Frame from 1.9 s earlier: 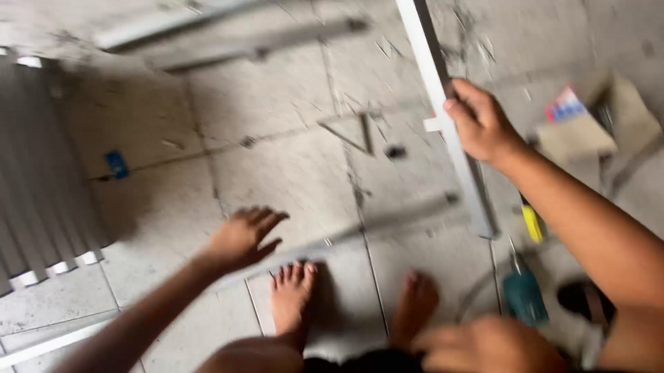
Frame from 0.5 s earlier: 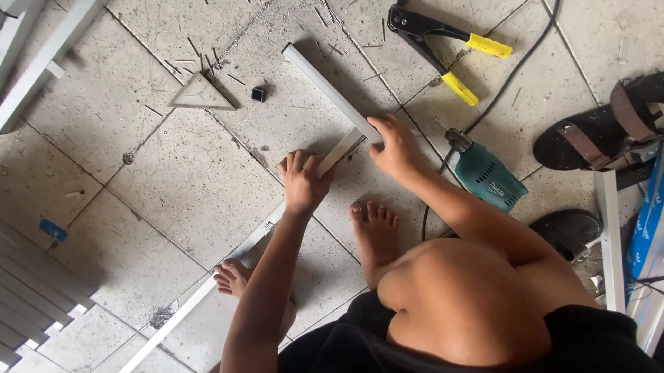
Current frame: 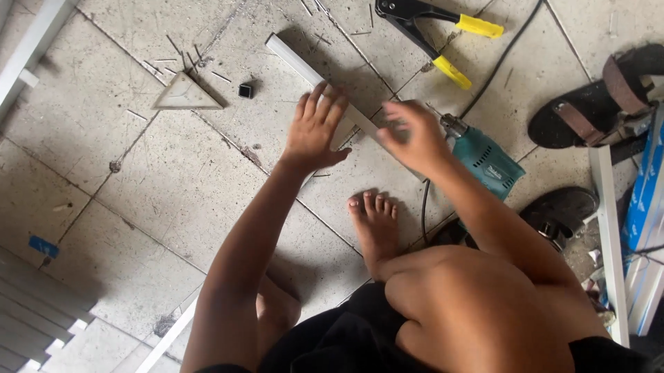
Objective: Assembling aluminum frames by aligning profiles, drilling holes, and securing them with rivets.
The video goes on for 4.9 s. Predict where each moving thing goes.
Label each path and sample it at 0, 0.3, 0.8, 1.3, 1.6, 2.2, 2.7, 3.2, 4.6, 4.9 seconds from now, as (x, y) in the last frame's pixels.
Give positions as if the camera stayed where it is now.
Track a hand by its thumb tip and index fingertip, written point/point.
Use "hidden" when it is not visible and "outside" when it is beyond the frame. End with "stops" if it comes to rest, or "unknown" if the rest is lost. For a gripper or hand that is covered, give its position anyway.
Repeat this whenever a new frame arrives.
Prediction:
short aluminum crossbar: (345, 108) (332, 116) (307, 131) (304, 127) (303, 123) (304, 114) (305, 108) (301, 110) (309, 112) (316, 115)
long aluminum frame bar with hole: (189, 313) (276, 209) (170, 293) (181, 274) (179, 268) (174, 256) (161, 252) (170, 236) (153, 244) (258, 177)
teal electric drill: (485, 163) (485, 163) (499, 170) (408, 189) (403, 191) (389, 181) (360, 185) (337, 182) (324, 173) (434, 183)
left hand: (343, 154)/(345, 103) (344, 150)/(357, 109) (348, 149)/(365, 113) (355, 156)/(369, 120) (356, 157)/(370, 121) (358, 157)/(370, 121) (360, 155)/(372, 118) (361, 152)/(371, 116) (359, 153)/(368, 120) (349, 152)/(362, 117)
right hand: (387, 133)/(390, 104) (501, 193)/(516, 190) (497, 205)/(514, 178) (448, 219)/(452, 181) (449, 226)/(450, 184) (450, 219)/(431, 170) (425, 215)/(382, 192) (410, 204)/(360, 190) (399, 202)/(349, 178) (479, 229)/(484, 186)

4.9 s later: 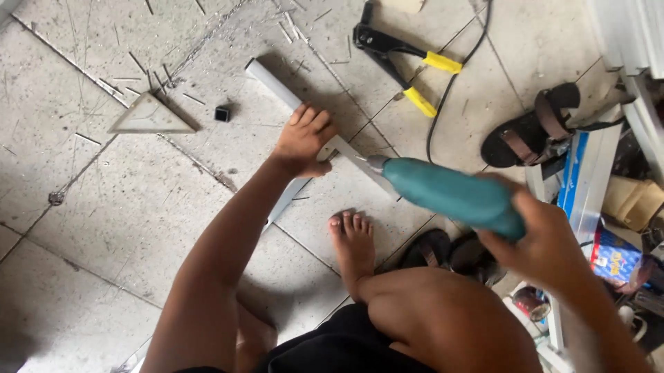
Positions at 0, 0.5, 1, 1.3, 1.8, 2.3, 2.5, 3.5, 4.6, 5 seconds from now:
short aluminum crossbar: (324, 131) (393, 154) (393, 154) (393, 154) (393, 154) (393, 154) (393, 154) (393, 154) (393, 154) (324, 114)
long aluminum frame bar with hole: (272, 214) (271, 360) (271, 360) (271, 360) (271, 360) (271, 360) (271, 360) (271, 360) (271, 360) (178, 314)
teal electric drill: (451, 195) (456, 165) (471, 165) stops
black rivet gun with yellow grips: (399, 60) (399, 60) (399, 44) (388, 100) (364, 206) (357, 209) (356, 208) (363, 210) (392, 117) (380, 173)
left hand: (324, 164)/(336, 127) (322, 175)/(322, 168) (349, 194)/(344, 188) (348, 172)/(329, 136) (364, 203)/(361, 185) (371, 209)/(361, 191) (357, 212)/(351, 206) (361, 209)/(350, 193) (385, 111)/(387, 110) (327, 139)/(326, 112)
right hand: (479, 233)/(479, 190) (457, 189)/(460, 181) (389, 72)/(403, 1) (376, 117)/(370, 108) outside outside outside (339, 183)/(320, 183) (379, 195)/(357, 160) (407, 190)/(385, 193)

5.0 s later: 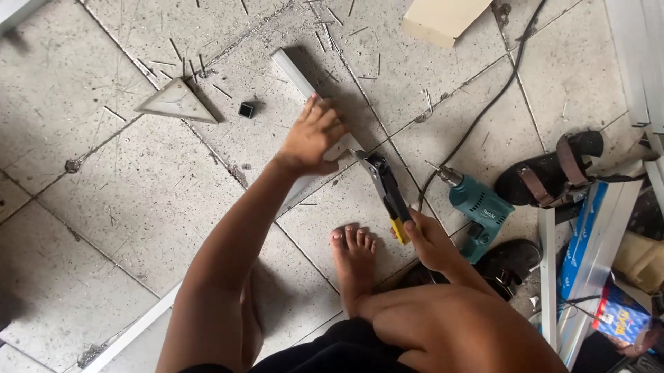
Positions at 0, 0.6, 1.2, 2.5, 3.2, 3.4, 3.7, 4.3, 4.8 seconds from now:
short aluminum crossbar: (342, 131) (335, 106) (339, 110) (333, 106) (322, 116) stops
long aluminum frame bar with hole: (171, 297) (157, 268) (160, 264) (158, 258) (108, 258) stops
black rivet gun with yellow grips: (387, 194) (371, 164) (373, 161) (359, 158) (370, 160) (372, 170) (379, 165) stops
left hand: (341, 155)/(344, 130) (339, 140)/(347, 115) (347, 138)/(350, 116) (347, 141)/(357, 104) (365, 122)/(378, 130) (359, 132)/(376, 149) (358, 127)/(383, 144) stops
right hand: (410, 215)/(389, 216) (396, 194)/(389, 205) (397, 188)/(414, 181) (383, 185)/(391, 196) (387, 176)/(394, 205) (397, 217)/(411, 217) (379, 203)/(400, 196) (392, 208)/(402, 202) (390, 198)/(403, 198)

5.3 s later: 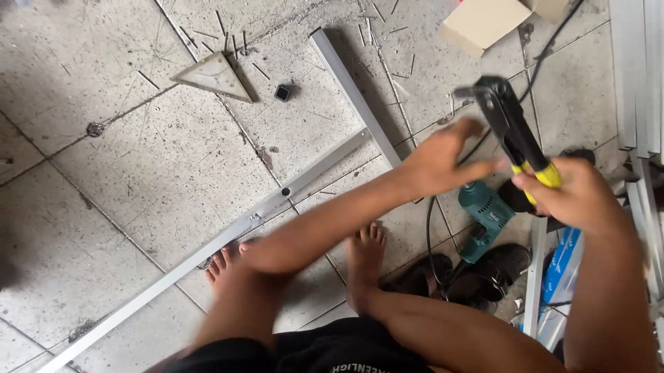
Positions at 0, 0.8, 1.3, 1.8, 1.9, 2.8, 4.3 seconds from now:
long aluminum frame bar with hole: (199, 258) outside hidden hidden hidden hidden hidden
black rivet gun with yellow grips: (514, 135) (450, 74) stops
left hand: (486, 169)/(471, 143) (148, 290)/(124, 287) unknown
right hand: (517, 180)/(521, 182) (356, 99)/(362, 97) (169, 7)/outside unknown

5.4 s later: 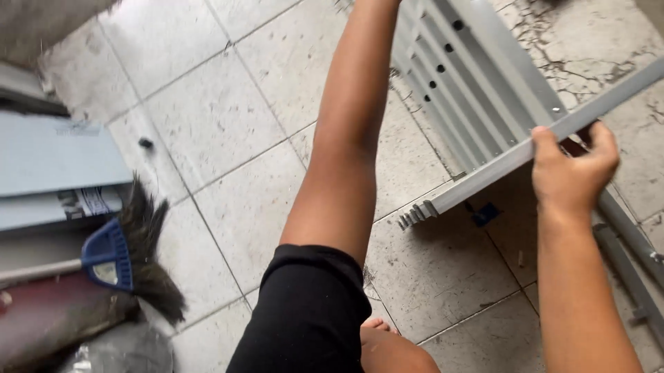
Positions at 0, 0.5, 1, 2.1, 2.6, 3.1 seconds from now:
short aluminum crossbar: (555, 132) (549, 131) (499, 136) hidden hidden hidden
long aluminum frame bar with hole: (462, 8) (456, 17) (425, 42) hidden hidden hidden
right hand: (547, 132)/(571, 123) (532, 138)/(559, 120) (498, 182)/(540, 152) outside outside outside

